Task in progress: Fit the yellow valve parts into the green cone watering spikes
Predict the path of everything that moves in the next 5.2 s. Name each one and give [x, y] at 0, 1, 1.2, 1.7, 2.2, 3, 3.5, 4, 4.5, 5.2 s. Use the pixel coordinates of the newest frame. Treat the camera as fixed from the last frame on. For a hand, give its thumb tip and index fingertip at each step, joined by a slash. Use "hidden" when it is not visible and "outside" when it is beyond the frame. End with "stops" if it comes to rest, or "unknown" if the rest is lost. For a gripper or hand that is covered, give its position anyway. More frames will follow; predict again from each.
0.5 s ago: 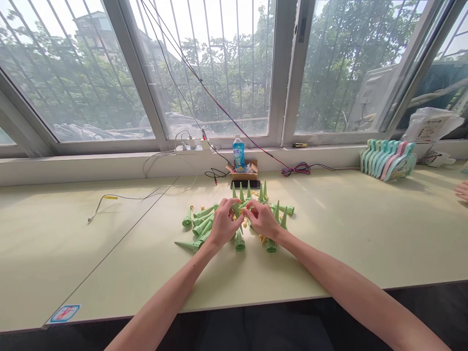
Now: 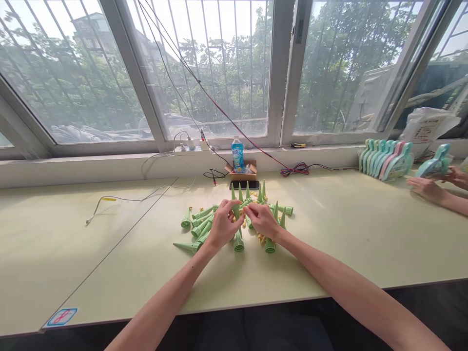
left hand: [242, 215]/[244, 205] [243, 215]/[243, 205] [242, 216]/[243, 205] [243, 210]/[245, 200] [245, 213]/[246, 208] [245, 213]/[247, 216] [245, 213]/[247, 216] [245, 212]/[246, 210] [244, 217]/[247, 216] [244, 212]/[244, 210]

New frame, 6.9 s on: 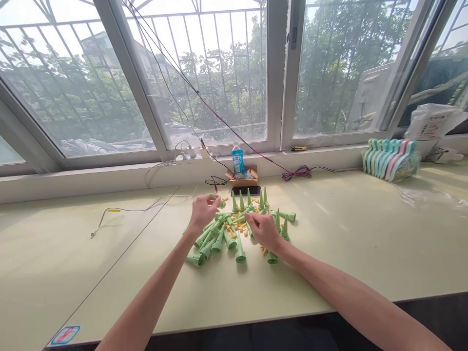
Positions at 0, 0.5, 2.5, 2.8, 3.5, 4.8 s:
right hand: [246, 215]/[258, 230] [244, 216]/[256, 229] [245, 215]/[258, 228] [247, 213]/[257, 226] [251, 216]/[250, 218] [251, 216]/[248, 207]

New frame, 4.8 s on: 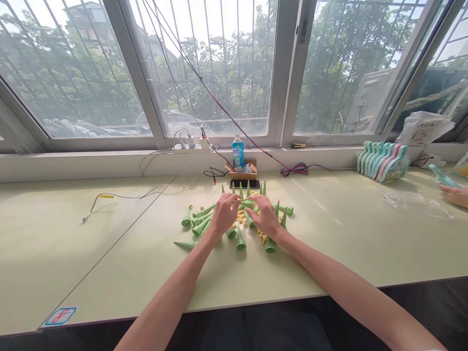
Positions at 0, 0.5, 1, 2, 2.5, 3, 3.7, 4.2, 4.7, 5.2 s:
green cone watering spike: [238, 206] [239, 206] [240, 207] [232, 197] [234, 199] [235, 199] [231, 196] [231, 196] [236, 199] [237, 198]
small yellow valve part: hidden hidden hidden hidden hidden hidden [239, 215] [251, 199] [247, 202] [246, 203]
left hand: [239, 201]/[243, 200] [239, 197]/[238, 190] [244, 200]/[243, 207] [236, 194]/[237, 205] [240, 195]/[237, 208] [240, 196]/[238, 208] [235, 193]/[235, 203] [236, 194]/[237, 202] [240, 196]/[239, 205] [242, 197]/[240, 204]
right hand: [248, 209]/[246, 200] [241, 217]/[239, 208] [242, 213]/[242, 206] [242, 226]/[240, 220] [242, 225]/[243, 225] [241, 226]/[240, 225] [243, 220]/[237, 222] [250, 201]/[249, 199] [250, 203]/[247, 207] [250, 204]/[247, 210]

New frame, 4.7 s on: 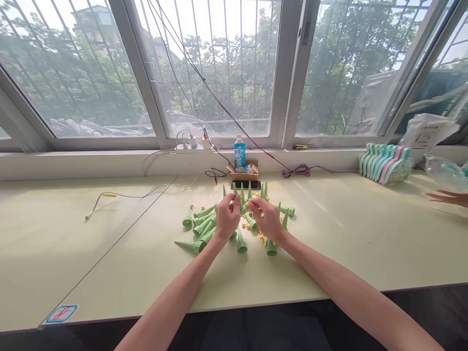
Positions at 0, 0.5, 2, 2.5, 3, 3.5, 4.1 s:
left hand: [242, 196]/[240, 206] [243, 197]/[242, 205] [253, 206]/[246, 205] [249, 202]/[244, 206] [245, 200]/[243, 206] [248, 203]/[248, 207] [244, 197]/[246, 205]
right hand: [251, 204]/[248, 208] [251, 205]/[248, 211] [253, 204]/[250, 210] [251, 203]/[249, 208] [248, 205]/[251, 213] [252, 203]/[259, 215] [254, 201]/[253, 209]

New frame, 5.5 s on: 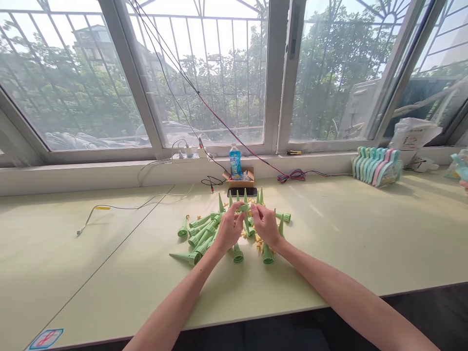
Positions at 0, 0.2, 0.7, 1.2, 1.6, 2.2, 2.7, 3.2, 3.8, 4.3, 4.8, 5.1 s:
left hand: [246, 211]/[247, 206] [247, 213]/[248, 208] [236, 205]/[241, 213] [241, 206]/[240, 229] [248, 211]/[242, 221] [247, 212]/[248, 214] [237, 204]/[243, 210] [245, 209]/[245, 209] [250, 215]/[248, 206] [235, 203]/[238, 224] [238, 203]/[247, 228] [241, 205]/[251, 225]

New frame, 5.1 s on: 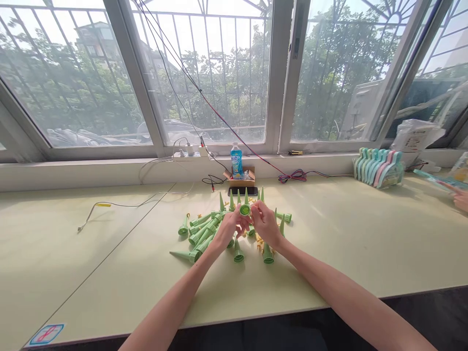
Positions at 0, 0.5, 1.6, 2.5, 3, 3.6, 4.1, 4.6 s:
left hand: [242, 204]/[252, 225] [249, 210]/[251, 210] [244, 204]/[246, 213] [250, 213]/[249, 206] [248, 211]/[248, 206] [236, 201]/[242, 215] [240, 202]/[245, 212] [243, 204]/[244, 209]

